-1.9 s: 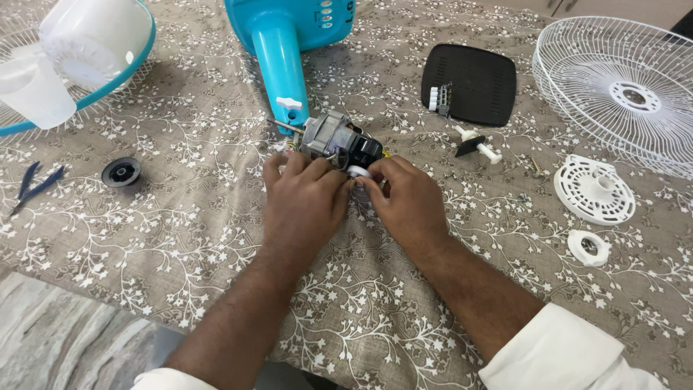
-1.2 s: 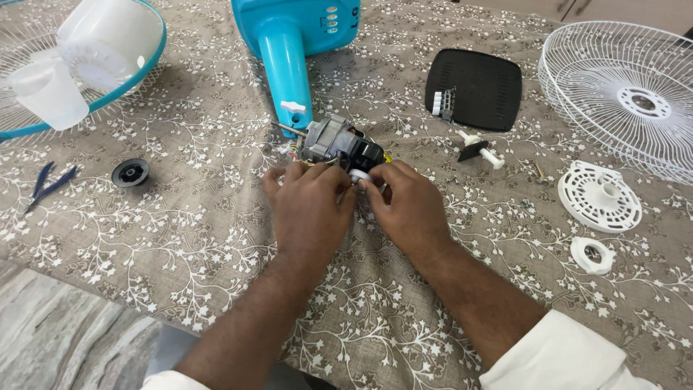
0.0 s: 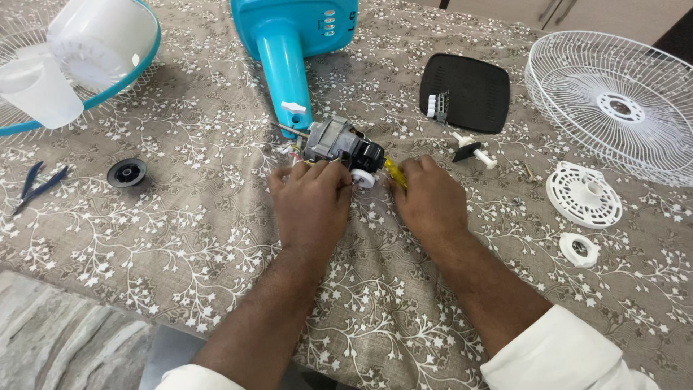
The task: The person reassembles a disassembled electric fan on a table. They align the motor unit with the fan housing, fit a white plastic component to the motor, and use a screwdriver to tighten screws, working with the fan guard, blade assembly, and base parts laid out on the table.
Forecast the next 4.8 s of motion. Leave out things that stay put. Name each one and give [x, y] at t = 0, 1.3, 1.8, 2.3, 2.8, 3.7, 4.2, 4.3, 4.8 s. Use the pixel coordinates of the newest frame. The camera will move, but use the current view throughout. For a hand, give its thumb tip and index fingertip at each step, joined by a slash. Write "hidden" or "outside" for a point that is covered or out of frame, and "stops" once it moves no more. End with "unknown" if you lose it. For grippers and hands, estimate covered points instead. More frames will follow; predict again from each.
yellow-handled screwdriver: [394, 171] [396, 202] [391, 202] [393, 204] [391, 206] [389, 208] [384, 203] stops
left hand: [349, 183]/[344, 181] [358, 169]/[359, 162] [357, 167]/[359, 163] [364, 169]/[358, 167] [361, 170]/[360, 163] [369, 177]/[363, 167] [366, 176]/[362, 166] stops
right hand: [390, 191]/[403, 172] [408, 219]/[401, 204] [403, 220]/[397, 203] [400, 228]/[400, 194] [398, 232]/[399, 197] [391, 222]/[400, 208] [385, 220]/[390, 218] [380, 205]/[375, 214] [371, 207]/[371, 214]

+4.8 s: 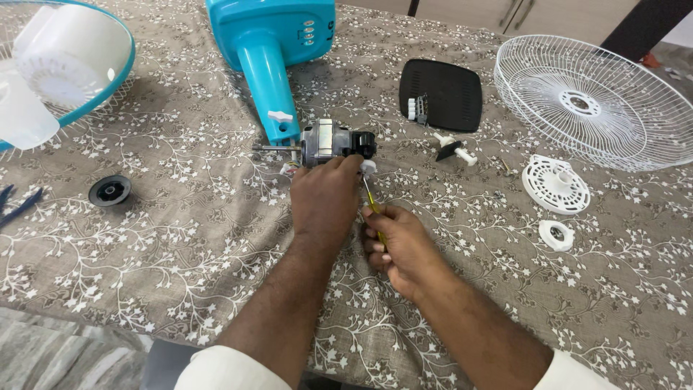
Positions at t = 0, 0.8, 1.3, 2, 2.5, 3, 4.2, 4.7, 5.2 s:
left hand: [356, 174]/[355, 164] [355, 174]/[356, 162] [361, 171]/[357, 165] [372, 177]/[361, 176] [368, 179]/[358, 182] [374, 181]/[357, 189] [374, 183]/[360, 192] [366, 179]/[356, 173] [368, 182]/[359, 186]
right hand: [365, 206]/[365, 213] [371, 207]/[365, 209] [370, 209]/[366, 208] [383, 197]/[371, 201] [373, 201]/[355, 209] [369, 213]/[359, 209] [370, 216]/[370, 207] [367, 211]/[374, 204] [375, 209]/[371, 206]

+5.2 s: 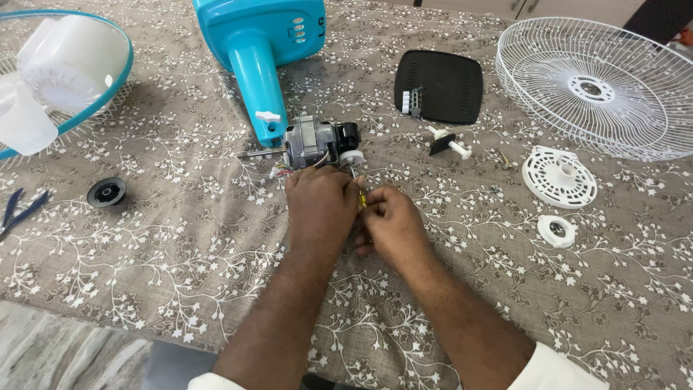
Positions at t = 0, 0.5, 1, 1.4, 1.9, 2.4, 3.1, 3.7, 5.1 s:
yellow-handled screwdriver: [362, 199] [362, 201] [363, 202] [365, 201] [368, 190] [370, 188] [371, 187] [373, 185] [371, 177]
left hand: [356, 181]/[348, 186] [357, 181]/[350, 186] [359, 180]/[350, 186] [358, 180]/[350, 185] [349, 184]/[349, 177] [348, 194]/[350, 181] [352, 193]/[351, 179] [348, 228]/[344, 183] [345, 220]/[342, 166]
right hand: [365, 209]/[362, 206] [359, 200]/[351, 206] [365, 202]/[357, 202] [368, 196]/[356, 206] [370, 197]/[367, 199] [367, 197]/[371, 194] [366, 192]/[366, 198] [364, 191]/[374, 180] [369, 185]/[370, 183]

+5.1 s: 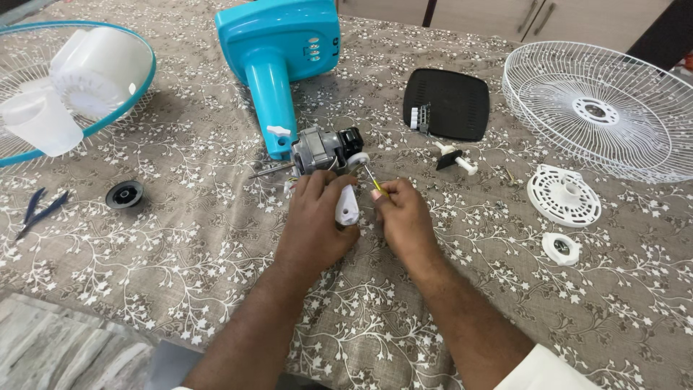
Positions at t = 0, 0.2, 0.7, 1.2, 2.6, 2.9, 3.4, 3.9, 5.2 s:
left hand: [352, 229]/[350, 176] [349, 227]/[350, 177] [352, 228]/[349, 178] [362, 180]/[364, 151] [349, 160]/[362, 151] stops
right hand: [376, 196]/[377, 194] [376, 193]/[372, 196] [374, 193]/[375, 199] [374, 191]/[373, 200] [381, 176]/[364, 189] [371, 184]/[372, 186] [365, 188]/[373, 190] [378, 184]/[367, 196] [380, 180]/[363, 189]

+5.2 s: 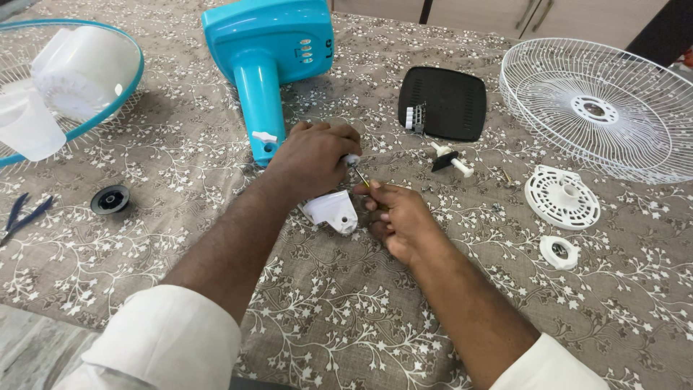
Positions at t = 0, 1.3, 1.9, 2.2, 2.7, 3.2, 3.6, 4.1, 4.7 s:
left hand: [340, 165]/[357, 157] [349, 162]/[356, 156] [349, 162]/[356, 157] [348, 164]/[355, 157] [356, 165]/[353, 154] [350, 164]/[354, 154] [352, 165]/[354, 153] [354, 164]/[353, 153] [359, 164]/[358, 156]
right hand: [377, 184]/[360, 193] [359, 188]/[356, 188] [363, 187]/[352, 192] [365, 187]/[355, 193] [357, 193]/[360, 190] [357, 192]/[353, 195] [358, 189]/[352, 192] [365, 188]/[355, 193] [361, 196]/[356, 200]

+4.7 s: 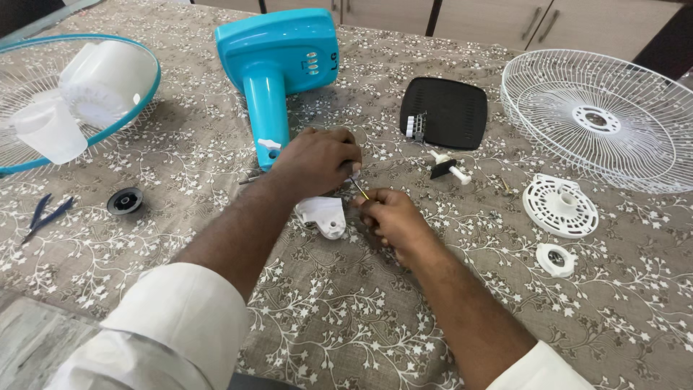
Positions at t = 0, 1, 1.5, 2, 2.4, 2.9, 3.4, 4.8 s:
grey and black fan motor unit: [321, 161] [321, 168] [316, 171] [309, 175] [306, 173] [306, 173] stops
yellow-handled screwdriver: [365, 196] [379, 181] [372, 182] [357, 186] [349, 195] [349, 202] [351, 202] [380, 219]
left hand: [358, 170]/[358, 163] [348, 159]/[337, 139] [327, 188]/[284, 141] [304, 195]/[294, 137] [289, 190]/[272, 159] [298, 217]/[294, 204] [299, 221]/[292, 208] [305, 207]/[283, 156]
right hand: [360, 202]/[355, 206] [371, 184]/[360, 186] [365, 182]/[354, 181] [349, 192]/[341, 189] [336, 209]/[332, 195] [334, 208]/[334, 197] [337, 211]/[335, 202] [370, 231]/[376, 215]

